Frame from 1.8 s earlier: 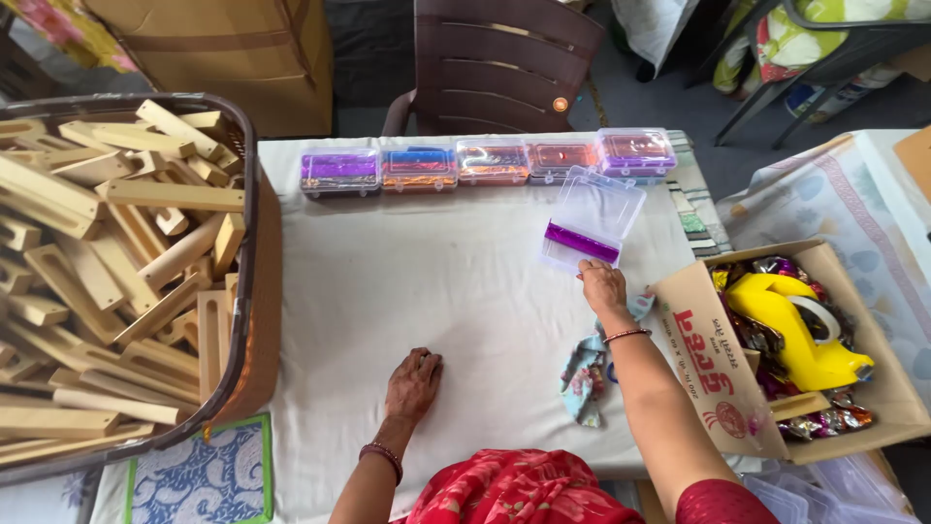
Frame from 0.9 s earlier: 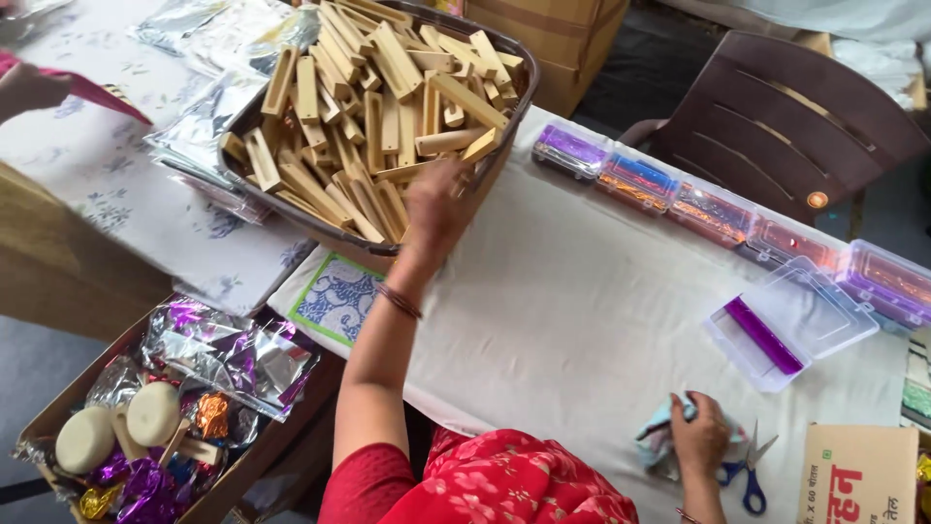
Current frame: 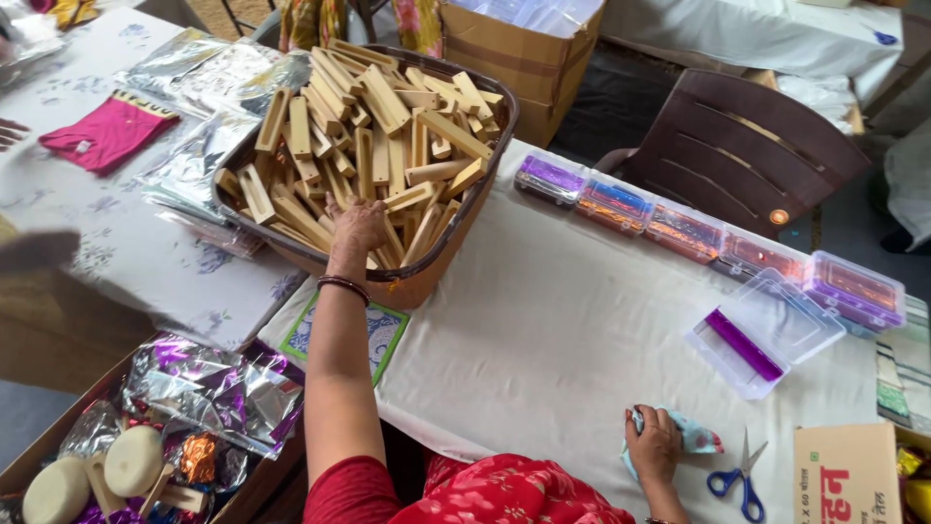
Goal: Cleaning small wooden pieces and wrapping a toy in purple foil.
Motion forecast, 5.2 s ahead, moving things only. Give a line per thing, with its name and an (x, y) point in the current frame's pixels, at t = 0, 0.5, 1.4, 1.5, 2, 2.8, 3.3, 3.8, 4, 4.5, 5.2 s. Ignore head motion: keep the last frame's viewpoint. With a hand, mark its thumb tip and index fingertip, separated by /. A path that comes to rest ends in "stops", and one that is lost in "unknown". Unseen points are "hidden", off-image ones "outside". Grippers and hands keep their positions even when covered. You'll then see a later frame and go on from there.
light blue patterned cloth: (672, 437) (671, 435) (600, 357) (591, 349) (646, 383) (656, 372) (655, 373) (608, 339) (638, 339) (626, 341) (630, 340)
slotted wooden piece: hidden (436, 206) (600, 337) (605, 336) (605, 336) (608, 344) (595, 337) (588, 350) stops
slotted wooden piece: hidden (432, 216) (609, 357) (614, 360) (605, 368) stops
left hand: (379, 233)/(385, 202) (431, 229)/(435, 193) (579, 369)/(589, 353) (577, 373)/(583, 348) (572, 381)/(583, 355) (576, 355)/(581, 330) (568, 341)/(578, 339) (561, 345)/(570, 347) (562, 346)/(572, 346) (568, 334)/(572, 347) (563, 331)/(571, 346)
right hand: (628, 413)/(638, 409) (621, 431)/(654, 401) (597, 362)/(614, 337) (578, 365)/(591, 338) (661, 378)/(666, 360) (645, 386)/(643, 363) (648, 386)/(642, 360) (602, 370)/(591, 338) (610, 358)/(627, 333) (588, 368)/(606, 337) (588, 364)/(607, 333)

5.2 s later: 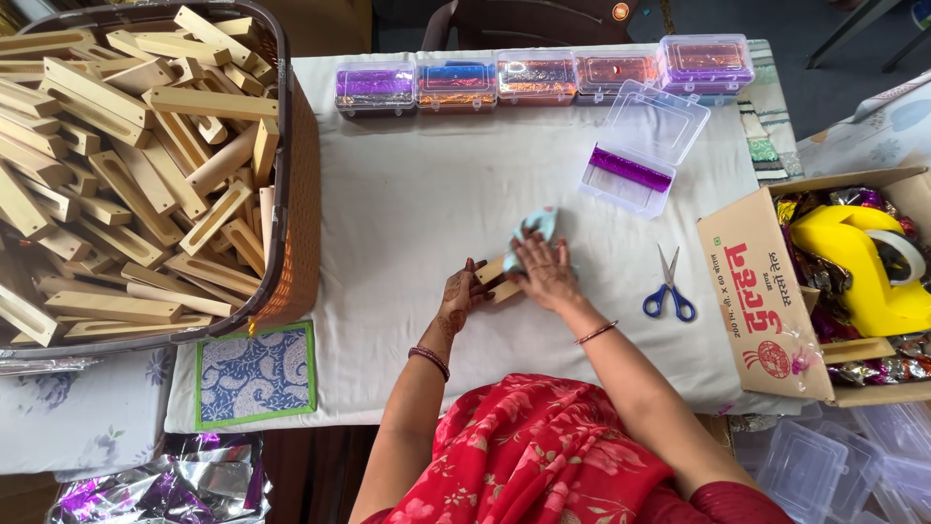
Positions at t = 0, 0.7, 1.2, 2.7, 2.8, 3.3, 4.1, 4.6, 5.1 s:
light blue patterned cloth: (532, 236) (533, 237) (527, 275) (564, 251) (568, 248) (554, 255) (551, 231) (505, 249) (486, 255)
left hand: (469, 259)/(486, 265) (464, 252)/(484, 260) (476, 257)/(488, 257) (505, 300)/(485, 257) (499, 294)/(483, 255) (504, 302)/(482, 257) (471, 270)/(477, 266) (462, 264)/(473, 265) (447, 254)/(470, 264)
right hand: (506, 277)/(510, 238) (504, 273)/(508, 237) (498, 311)/(501, 279) (556, 282)/(541, 262) (558, 278)/(549, 249) (541, 289)/(531, 272) (541, 261)/(528, 238) (484, 301)/(475, 271) (479, 290)/(463, 278)

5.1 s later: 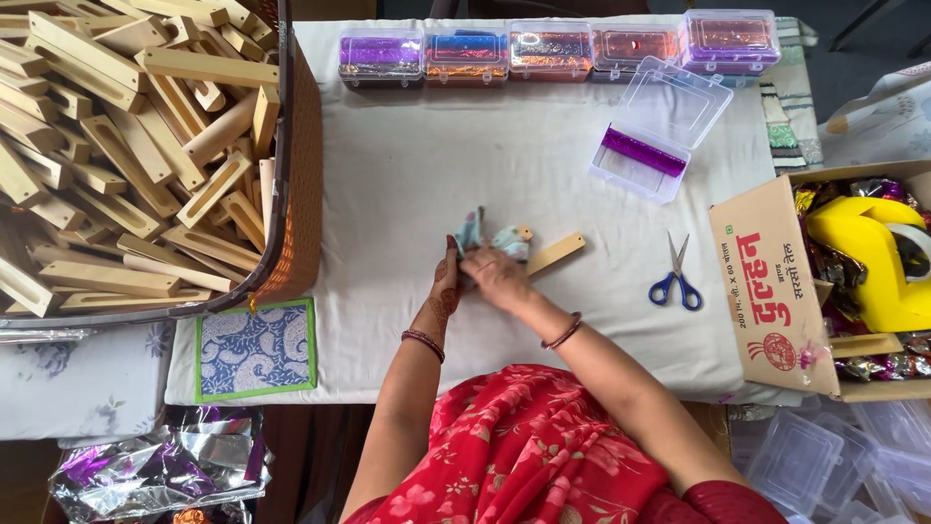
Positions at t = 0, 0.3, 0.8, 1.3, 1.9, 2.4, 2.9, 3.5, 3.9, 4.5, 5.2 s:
light blue patterned cloth: (489, 240) (498, 238) (529, 222) (502, 244) (507, 240) (600, 217) (582, 258) (542, 233) (532, 225) (524, 233) (539, 225)
slotted wooden piece: (498, 247) (497, 257) (501, 252) (513, 254) (517, 252) (511, 245) (512, 241) (503, 246) (498, 253) stops
slotted wooden piece: (553, 255) (553, 255) (553, 255) (553, 255) (553, 255) (553, 255) (534, 269) (501, 255) stops
left hand: (449, 238)/(472, 248) (466, 244)/(479, 254) (479, 254)/(483, 252) (480, 261)/(480, 248) (482, 271)/(482, 249) (487, 267)/(479, 249) (508, 286)/(505, 263) (499, 283)/(475, 236) (488, 285)/(469, 233) stops
right hand: (481, 276)/(465, 262) (496, 266)/(478, 250) (530, 249)/(511, 230) (503, 266)/(490, 251) (491, 268)/(492, 259) (580, 239)/(583, 224) (552, 265)/(556, 257) (519, 259)/(519, 239) (523, 259)/(514, 243) (523, 262)/(514, 259) (532, 248)/(524, 238)

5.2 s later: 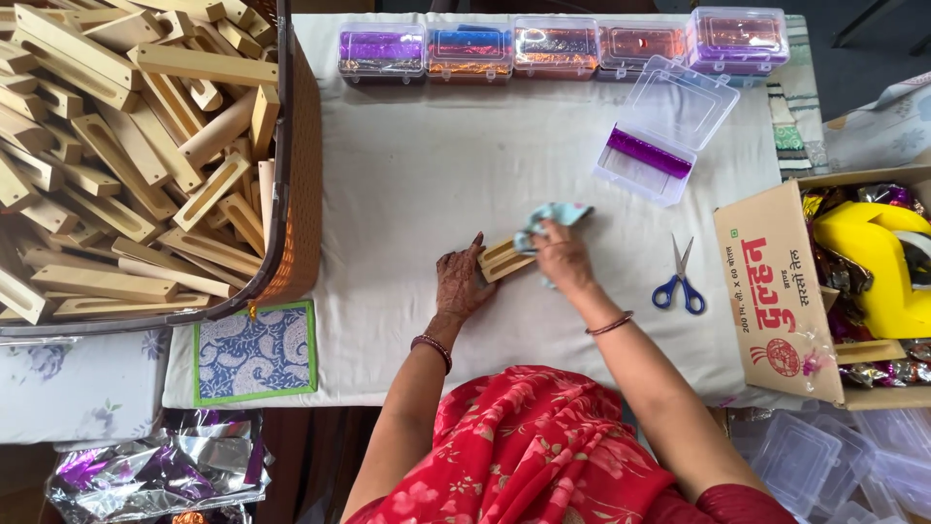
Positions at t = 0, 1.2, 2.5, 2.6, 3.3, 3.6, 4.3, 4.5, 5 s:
light blue patterned cloth: (548, 224) (548, 243) (559, 248) (562, 246) (548, 242) (522, 246) (524, 254) (567, 250) (561, 254)
right hand: (540, 248)/(533, 237) (530, 258)/(515, 247) (552, 256)/(537, 249) (554, 246)/(544, 240) (533, 249)/(536, 223) (500, 284)/(501, 249) (526, 272)/(503, 270) (560, 254)/(550, 243) (545, 261)/(532, 251)

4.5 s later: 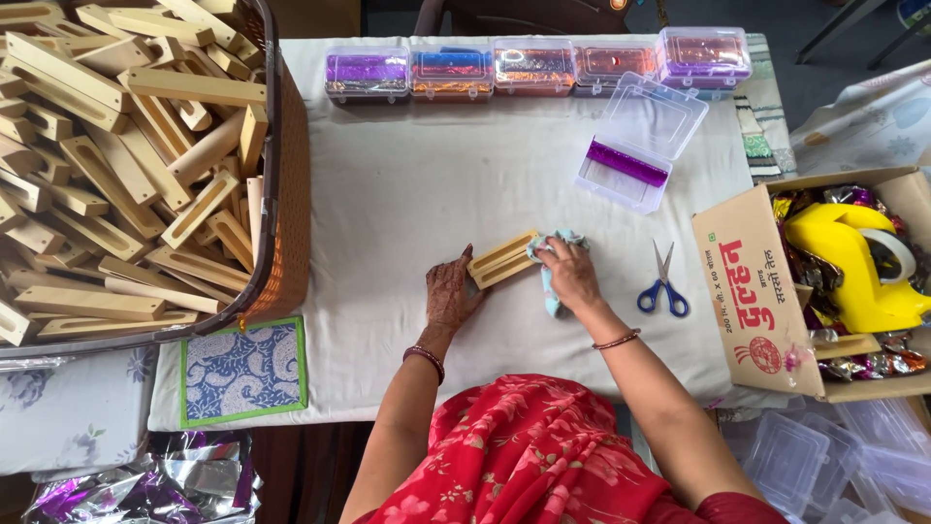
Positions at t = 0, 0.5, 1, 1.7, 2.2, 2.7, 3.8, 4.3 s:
light blue patterned cloth: (554, 258) (549, 262) (515, 251) (550, 262) (515, 272) (512, 282) (507, 263) (524, 269)
left hand: (487, 293)/(468, 247) (490, 290)/(470, 247) (487, 289)/(464, 243) (486, 283)/(464, 240) (474, 292)/(469, 247) (474, 294)/(477, 256) (481, 286)/(470, 249) (496, 287)/(490, 249)
right hand: (547, 262)/(537, 251) (533, 269)/(520, 260) (508, 280)/(491, 253) (547, 272)/(533, 261) (512, 290)/(498, 282) (497, 298)/(487, 282) (506, 285)/(491, 276) (514, 292)/(503, 286)

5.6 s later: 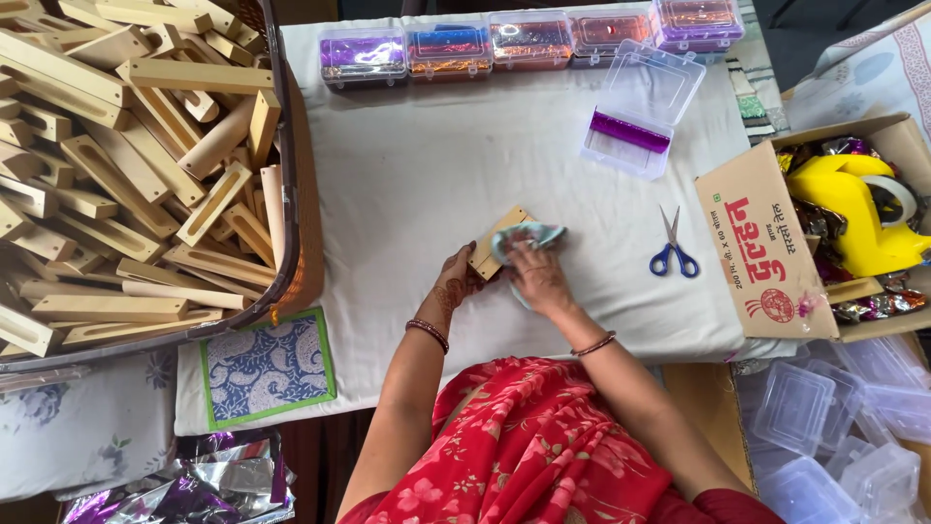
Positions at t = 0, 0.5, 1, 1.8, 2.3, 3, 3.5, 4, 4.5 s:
light blue patterned cloth: (527, 240) (503, 246) (494, 246) (522, 248) (545, 248) (502, 256) (570, 268) (510, 251) (526, 227)
slotted wooden piece: (498, 236) (501, 228) (500, 233) (501, 197) (511, 220) (511, 220) (512, 226) (510, 224) (484, 243)
slotted wooden piece: (506, 247) (511, 236) (510, 240) (518, 199) (511, 244) (482, 233) (441, 247) stops
left hand: (473, 240)/(483, 254) (465, 241)/(479, 248) (458, 245)/(479, 253) (500, 233)/(496, 214) (501, 258)/(495, 246) (475, 217)/(477, 203) (513, 253)/(508, 229) (479, 232)/(499, 224) (476, 243)/(478, 234)
right hand: (510, 275)/(508, 247) (490, 278)/(485, 247) (484, 282)/(479, 255) (527, 251)/(521, 236) (545, 244)/(542, 227) (508, 255)/(496, 249) (554, 269)/(543, 256) (508, 286)/(498, 268) (531, 223)/(524, 204)

